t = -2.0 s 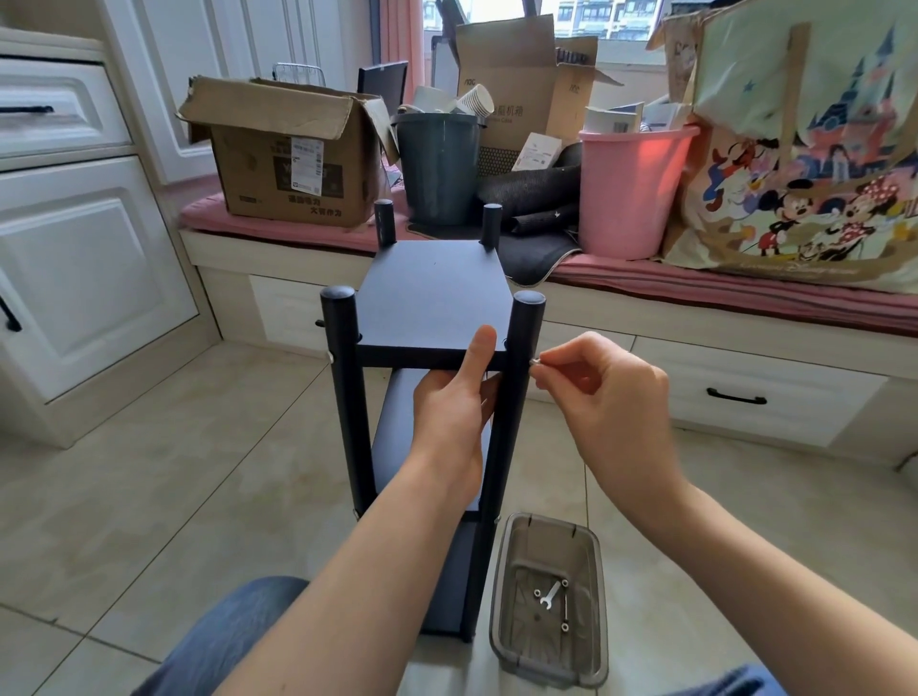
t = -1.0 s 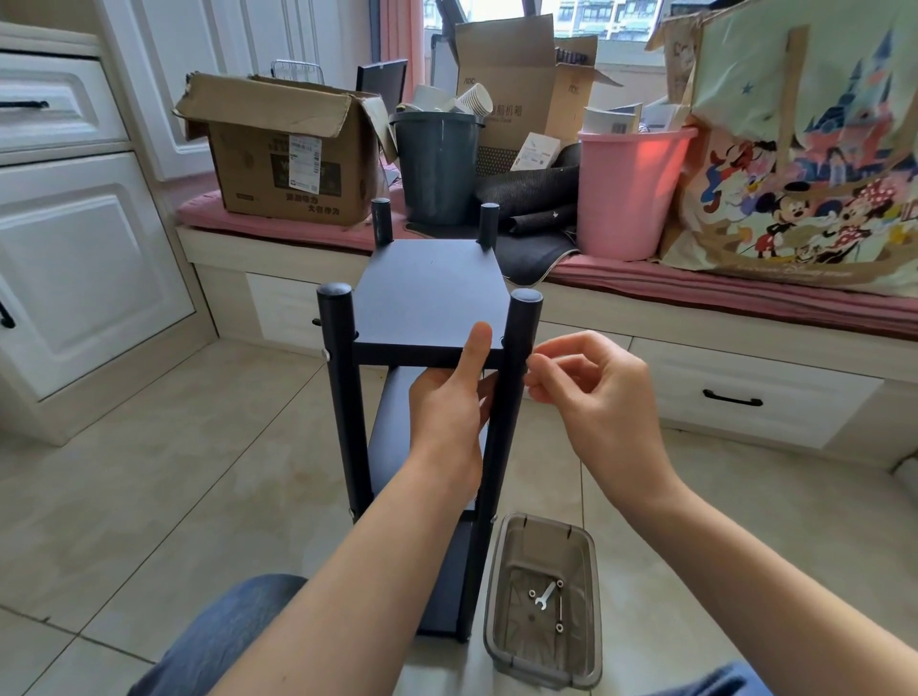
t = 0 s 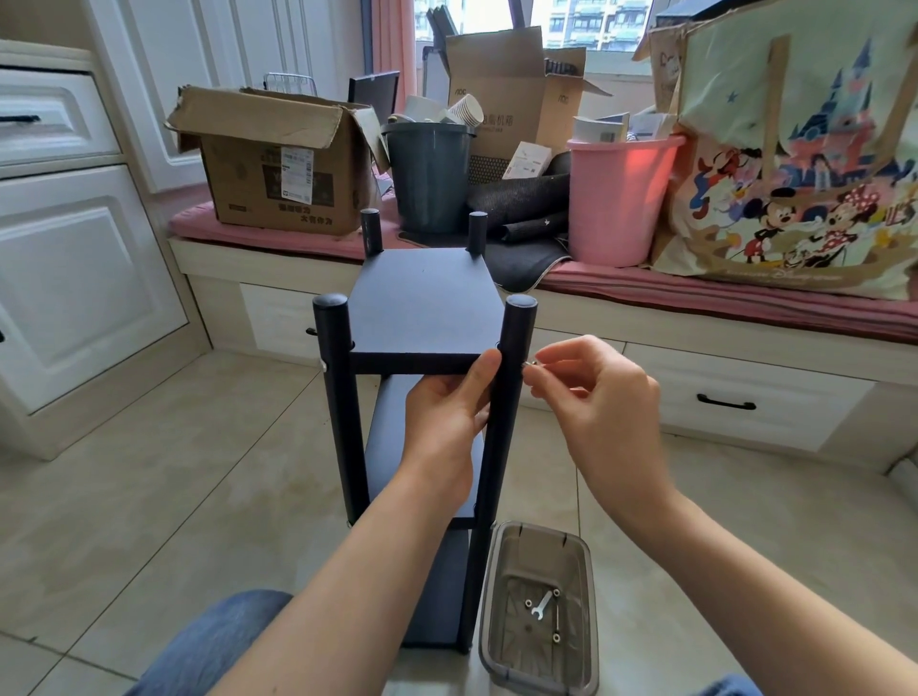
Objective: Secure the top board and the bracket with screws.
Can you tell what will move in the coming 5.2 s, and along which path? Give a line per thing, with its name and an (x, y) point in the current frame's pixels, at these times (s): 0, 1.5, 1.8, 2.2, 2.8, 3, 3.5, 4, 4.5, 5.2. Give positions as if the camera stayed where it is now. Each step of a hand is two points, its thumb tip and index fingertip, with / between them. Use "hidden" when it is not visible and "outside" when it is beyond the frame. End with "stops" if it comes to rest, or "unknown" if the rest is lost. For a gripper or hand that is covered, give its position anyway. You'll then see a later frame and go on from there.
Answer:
black three-tier shelf rack: (423, 426) (415, 427) (411, 432) (397, 447) (403, 442) (412, 434) (450, 419) (466, 404) (476, 403) (448, 427)
silver screw: (531, 363) (522, 355) hidden hidden hidden hidden (501, 361) (519, 361) (534, 357) hidden
left hand: (499, 353)/(505, 349) (487, 344)/(495, 340) (463, 355)/(468, 346) (421, 369)/(426, 373) (474, 375)/(453, 336) (493, 367)/(468, 334) (502, 353)/(475, 328) (525, 349)/(491, 332) (540, 347)/(507, 331) (548, 343)/(514, 316)
right hand: (524, 366)/(534, 361) (517, 355)/(524, 351) (498, 368)/(510, 340) (463, 382)/(477, 335) (476, 372)/(467, 348) (508, 380)/(493, 370) (553, 536)/(547, 535) (537, 595)/(536, 602) (554, 560)/(554, 575) (523, 415)/(509, 425)

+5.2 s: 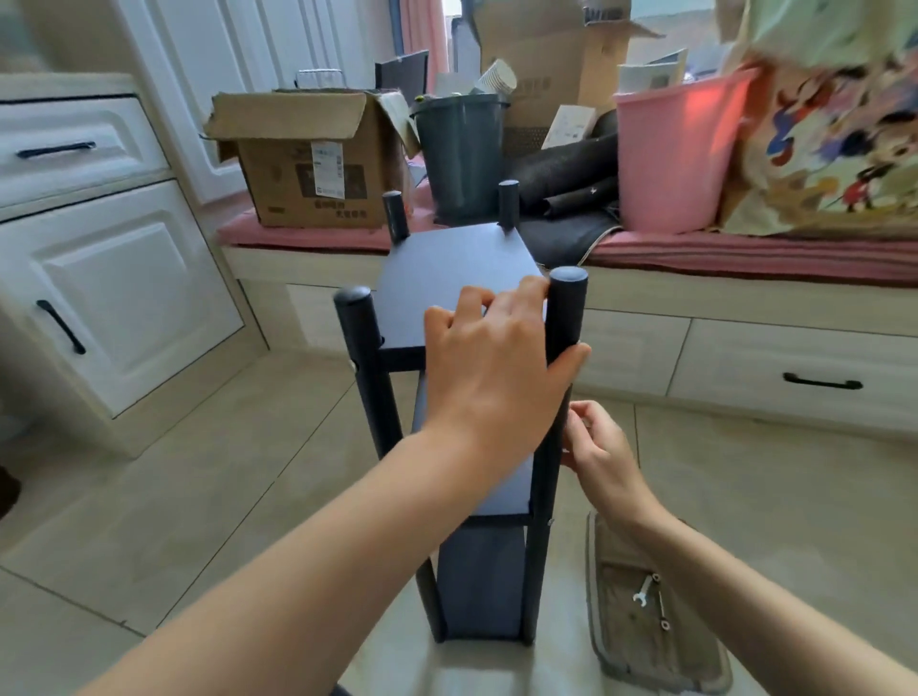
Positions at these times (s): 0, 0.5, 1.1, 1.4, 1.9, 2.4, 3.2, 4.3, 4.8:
black three-tier shelf rack: (470, 431) (438, 418) (304, 468) (259, 502) (294, 505) (333, 500) (330, 501) (353, 500) (353, 501)
silver screw: hidden hidden hidden hidden hidden hidden (226, 627) (229, 654) (228, 652)
small silver nut: hidden hidden hidden hidden hidden hidden (262, 538) (245, 590) hidden
left hand: (585, 328)/(544, 298) (503, 269)/(464, 252) (186, 380)/(177, 352) (105, 489)/(103, 473) (161, 578)/(152, 564) (217, 617)/(206, 614) (232, 628)/(227, 568) (237, 647)/(246, 596) (237, 648)/(246, 598)
right hand: (566, 410)/(550, 422) (520, 364)/(509, 380) (329, 396)/(324, 406) (253, 450)/(254, 459) (271, 507)/(275, 511) (307, 528)/(310, 530) (293, 557)/(294, 550) (261, 616)/(257, 615) (247, 622)/(246, 618)

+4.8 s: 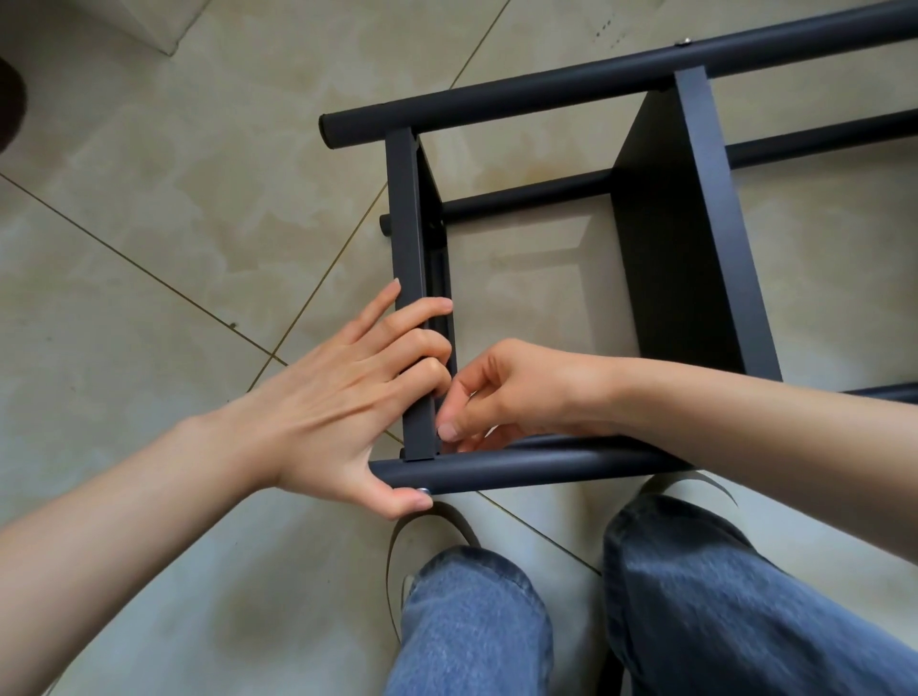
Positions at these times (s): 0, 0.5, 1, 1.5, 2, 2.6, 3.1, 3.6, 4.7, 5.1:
right hand: (442, 435)/(444, 434) (435, 441)/(436, 441) (433, 442)/(434, 447) (429, 436)/(436, 451) (433, 439)/(435, 449) (432, 436)/(441, 445) (429, 438)/(434, 452) (429, 435)/(436, 450) stops

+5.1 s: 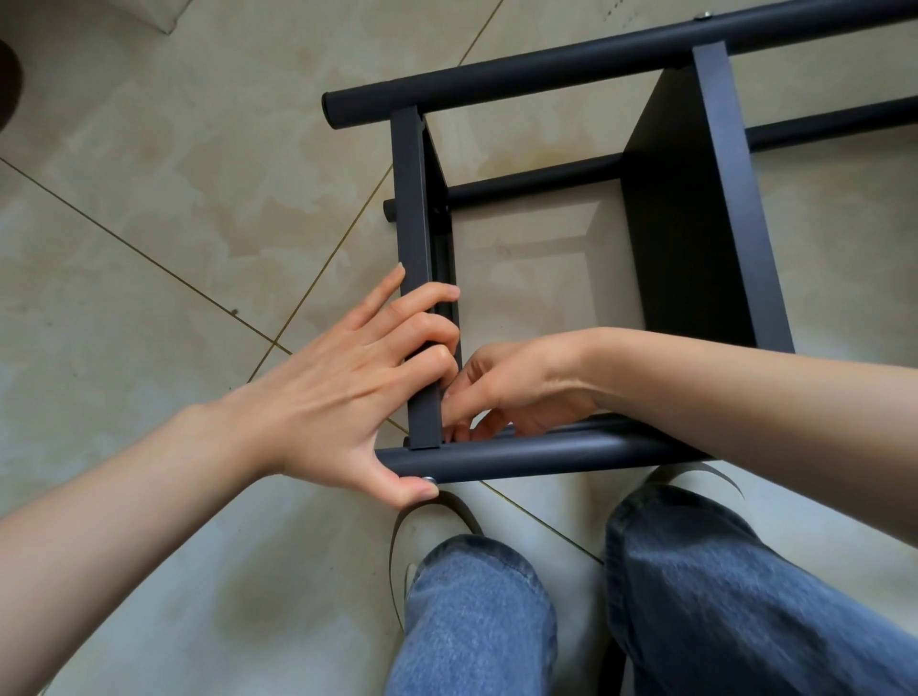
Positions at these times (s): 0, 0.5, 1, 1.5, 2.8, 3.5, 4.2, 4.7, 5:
left hand: (447, 479)/(431, 381) (443, 478)/(430, 381) (441, 481)/(431, 384) (439, 482)/(438, 382) (441, 483)/(433, 382) (439, 483)/(434, 383) (444, 482)/(442, 292) (436, 488)/(452, 315) (437, 492)/(449, 310)

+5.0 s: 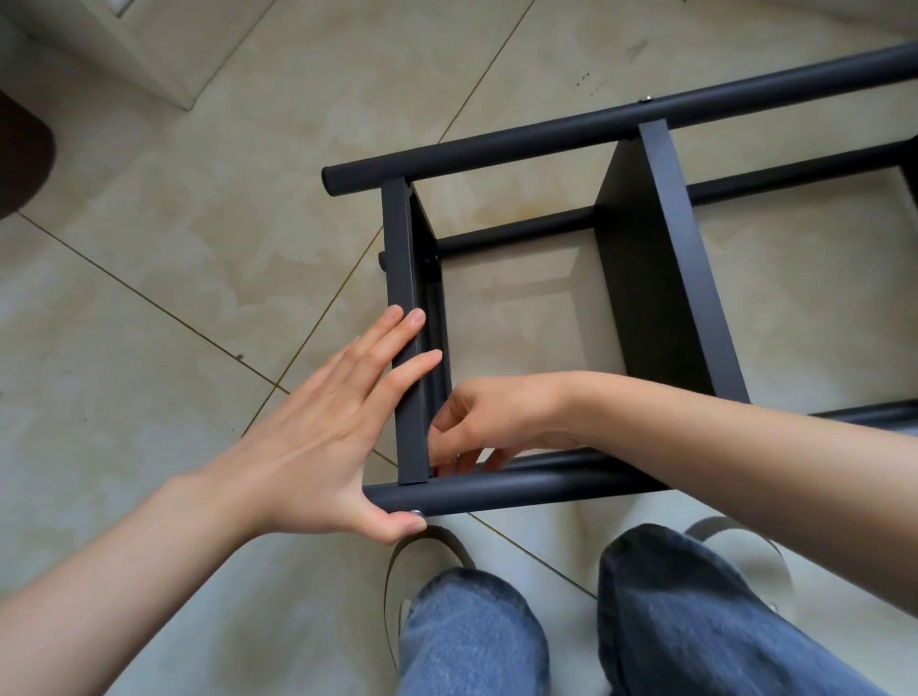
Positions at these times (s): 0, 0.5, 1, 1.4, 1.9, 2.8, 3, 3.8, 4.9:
black three-tier shelf rack: (666, 287) (693, 298) (706, 314) (732, 270) hidden hidden hidden hidden hidden
silver screw: (416, 512) (415, 512) (412, 507) (386, 448) hidden hidden hidden hidden hidden
left hand: (425, 524)/(434, 353) (435, 510)/(404, 345) (412, 481)/(403, 490) (343, 382)/(355, 434) unknown
right hand: (423, 454)/(427, 474) (570, 474)/(555, 459) (615, 479)/(589, 441) (630, 430)/(620, 426) outside unknown

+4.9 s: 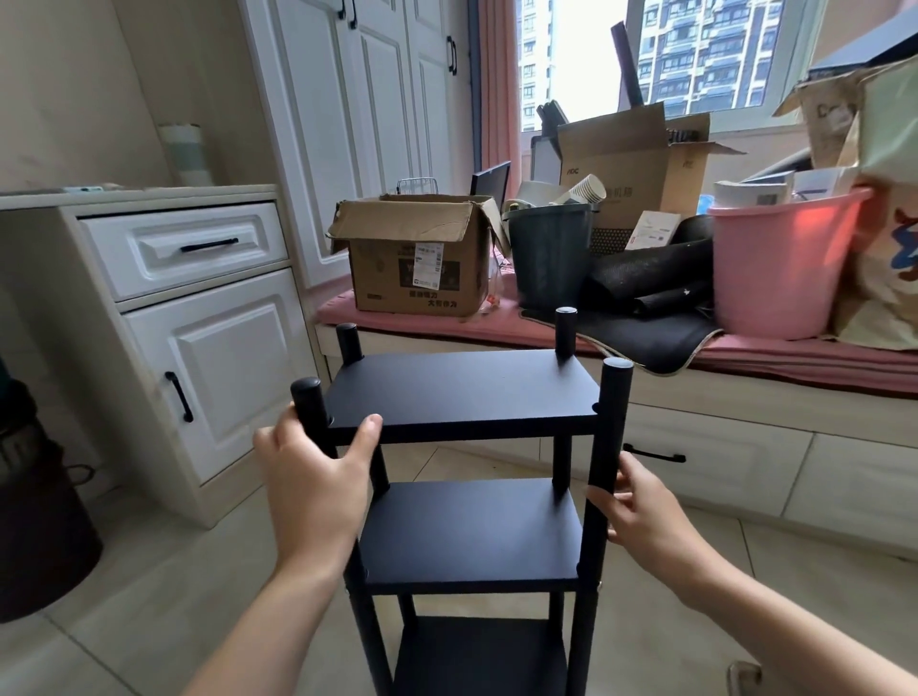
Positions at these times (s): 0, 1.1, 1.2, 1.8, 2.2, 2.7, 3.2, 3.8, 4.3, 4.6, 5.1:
black three-tier shelf rack: (470, 524) (458, 550) (458, 552) (458, 554) (457, 550) (461, 537) (507, 538) (603, 544) (649, 553) (656, 550) (646, 546)
left hand: (369, 414)/(326, 416) (498, 435)/(506, 447) (497, 430)/(501, 438) (498, 439)/(500, 440) (505, 431)/(514, 452) (510, 426)/(546, 451) (572, 421)/(614, 444) (657, 426)/(705, 449) (686, 431)/(731, 455) (685, 430)/(734, 454) (688, 437)/(737, 464)
right hand: (587, 486)/(584, 473) (503, 555)/(509, 543) (502, 553)/(508, 542) (506, 555)/(512, 543) (514, 538)/(513, 520) (541, 564)/(541, 531) (714, 632)/(706, 620) outside outside outside outside

